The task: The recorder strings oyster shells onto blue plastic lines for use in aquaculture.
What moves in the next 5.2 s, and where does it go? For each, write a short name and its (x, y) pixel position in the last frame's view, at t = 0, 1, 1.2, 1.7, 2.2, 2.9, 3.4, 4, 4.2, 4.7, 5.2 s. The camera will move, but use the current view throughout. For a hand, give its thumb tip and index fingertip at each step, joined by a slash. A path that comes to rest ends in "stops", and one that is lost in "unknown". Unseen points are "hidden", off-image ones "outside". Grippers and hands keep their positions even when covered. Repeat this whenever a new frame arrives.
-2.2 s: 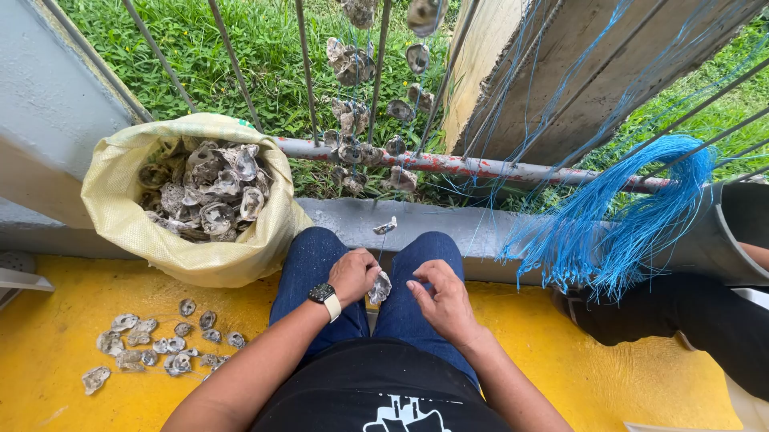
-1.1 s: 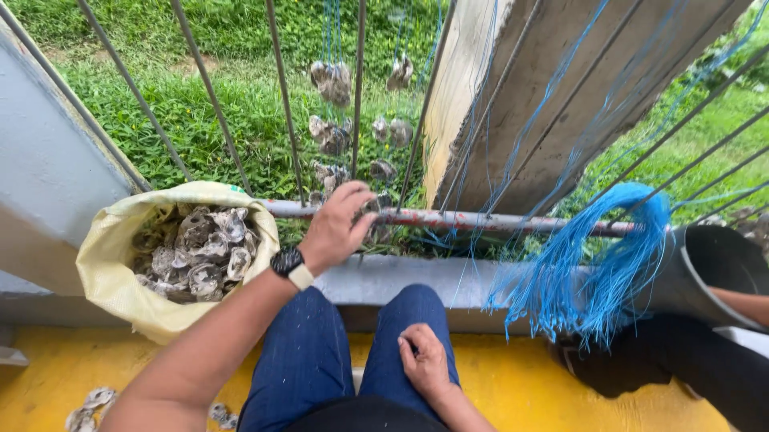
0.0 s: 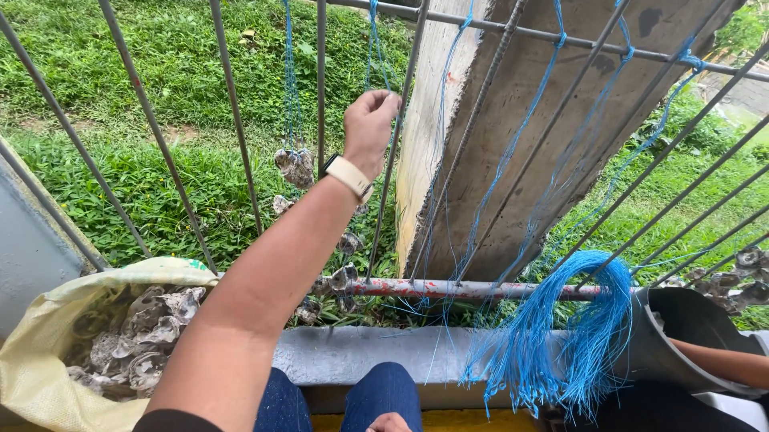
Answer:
blue plastic line: (375, 74) (292, 424) outside outside (336, 423) (342, 419) (345, 415) (329, 383) (322, 386) (325, 401) (331, 389)
oyster shell: hidden hidden hidden hidden hidden hidden hidden (266, 365) (300, 387) (300, 397) (331, 413)
left hand: (393, 98)/(395, 100) outside outside (242, 421)/(246, 416) (96, 335)/(104, 332) (96, 349)/(102, 349) (80, 342)/(83, 342) (256, 359)/(265, 348) (295, 377)/(305, 368) (303, 392)/(317, 381) (325, 402)/(329, 376)
right hand: (379, 408)/(383, 411) (365, 421)/(368, 415) outside/(331, 409) outside (344, 424)/(345, 417) (350, 421)/(351, 415) (352, 420)/(353, 414) (332, 389)/(330, 383) (331, 395)/(331, 387) (328, 407)/(329, 400) (342, 400)/(334, 386)

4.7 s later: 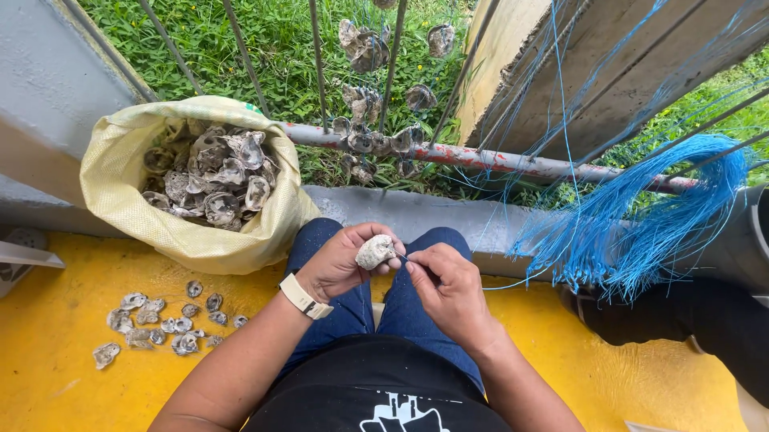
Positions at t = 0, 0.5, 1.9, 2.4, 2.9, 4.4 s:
blue plastic line: (405, 259) (406, 249) (456, 216) (464, 187) (518, 95) (447, 179)
oyster shell: (375, 252) (406, 271) hidden outside outside outside
left hand: (379, 248)/(391, 240) (399, 260)/(403, 237) (433, 96)/(431, 104) outside outside outside
right hand: (409, 265)/(409, 259) (420, 260)/(410, 247) (483, 320)/(492, 308) unknown

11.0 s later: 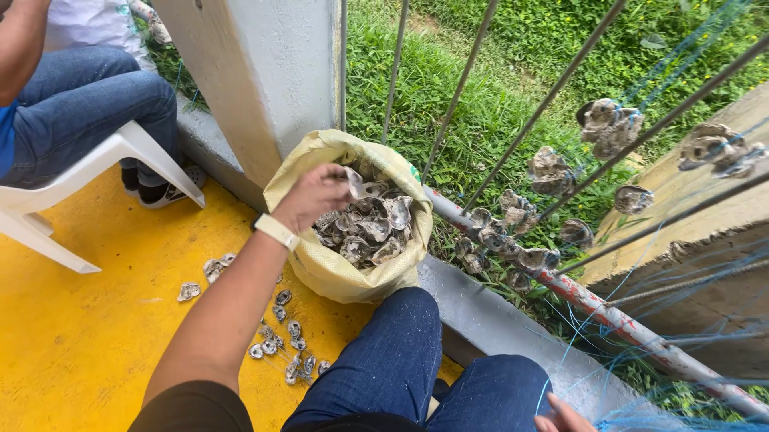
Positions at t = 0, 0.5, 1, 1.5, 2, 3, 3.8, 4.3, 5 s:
blue plastic line: (562, 358) (574, 381) (597, 409) (605, 414) (567, 376) (552, 376) (550, 376) (551, 381) (559, 383)
oyster shell: (353, 184) (473, 322) (493, 372) (487, 380) (465, 341) (405, 223) hidden hidden hidden
left hand: (349, 186)/(351, 176) (471, 321)/(486, 314) (492, 373)/(516, 364) (490, 381)/(516, 376) (461, 335)/(477, 327) (404, 210)/(408, 210) (335, 192)/(330, 187) (346, 194)/(355, 188) (346, 187)/(341, 186)
right hand: (540, 412)/(550, 395) (542, 419)/(545, 403) outside outside outside/(547, 424) (530, 416)/(533, 411) (526, 414)/(530, 408) (528, 416)/(533, 411) (529, 421)/(533, 415)

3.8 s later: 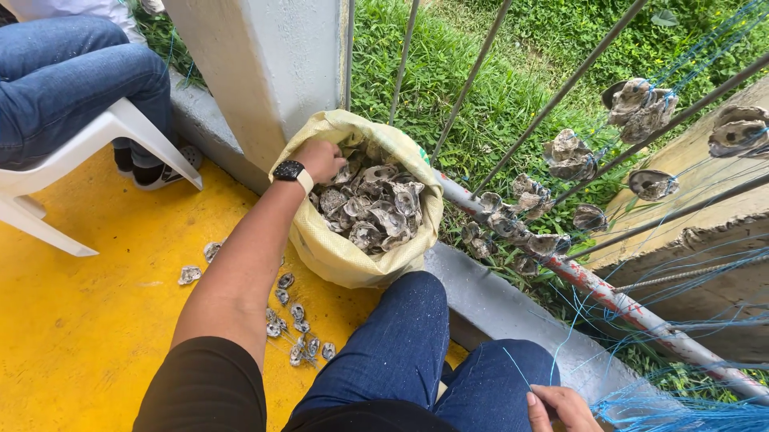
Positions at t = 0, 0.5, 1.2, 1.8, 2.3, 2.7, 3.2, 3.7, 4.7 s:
blue plastic line: (556, 354) (558, 359) (565, 361) (568, 362) (575, 358) (602, 380) (603, 381) (601, 382) (555, 341)
oyster shell: hidden hidden hidden (350, 154) (503, 321) (515, 348) (517, 351) (515, 348) (538, 410)
left hand: (341, 166)/(336, 161) (354, 168)/(363, 162) (352, 162)/(346, 161) (337, 149)/(336, 154) (488, 312)/(503, 306) (505, 343)/(522, 344) (506, 346)/(523, 347) (504, 343)/(520, 343) (537, 413)/(561, 382)
right hand: (532, 391)/(536, 385) (534, 392)/(538, 388) (534, 397)/(538, 392) (544, 400)/(547, 394) (539, 398)/(544, 393) (554, 418)/(559, 413) (556, 421)/(561, 415) (552, 422)/(557, 417) (539, 415)/(532, 405)

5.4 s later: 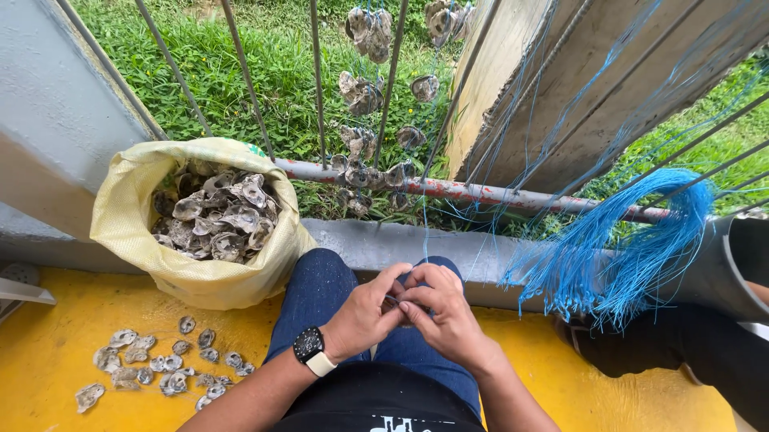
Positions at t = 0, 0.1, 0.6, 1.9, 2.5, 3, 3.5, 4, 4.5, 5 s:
blue plastic line: (425, 234) (413, 228) (457, 271) (450, 252) (459, 114) (461, 109) (447, 220) (447, 224) (430, 228) (432, 234)
oyster shell: (394, 300) (398, 293) (401, 200) (442, 129) (454, 152) (451, 152) (451, 143) (465, 151) (441, 125) (410, 98)
left hand: (407, 309)/(411, 266) (409, 308)/(411, 264) (416, 219)/(432, 211) (436, 132)/(439, 119) (450, 143)/(446, 119) (455, 147)/(453, 139) (445, 143)/(442, 123) (458, 156)/(470, 140) (443, 121)/(445, 120) (401, 163)/(390, 136)
right hand: (403, 308)/(403, 300) (409, 303)/(410, 297) (483, 333)/(489, 321) (466, 381)/(465, 379) (476, 147)/(472, 137) (464, 117)/(475, 116) (448, 288)/(447, 285) (434, 277)/(436, 275) (427, 309)/(428, 307) (460, 292)/(455, 281)

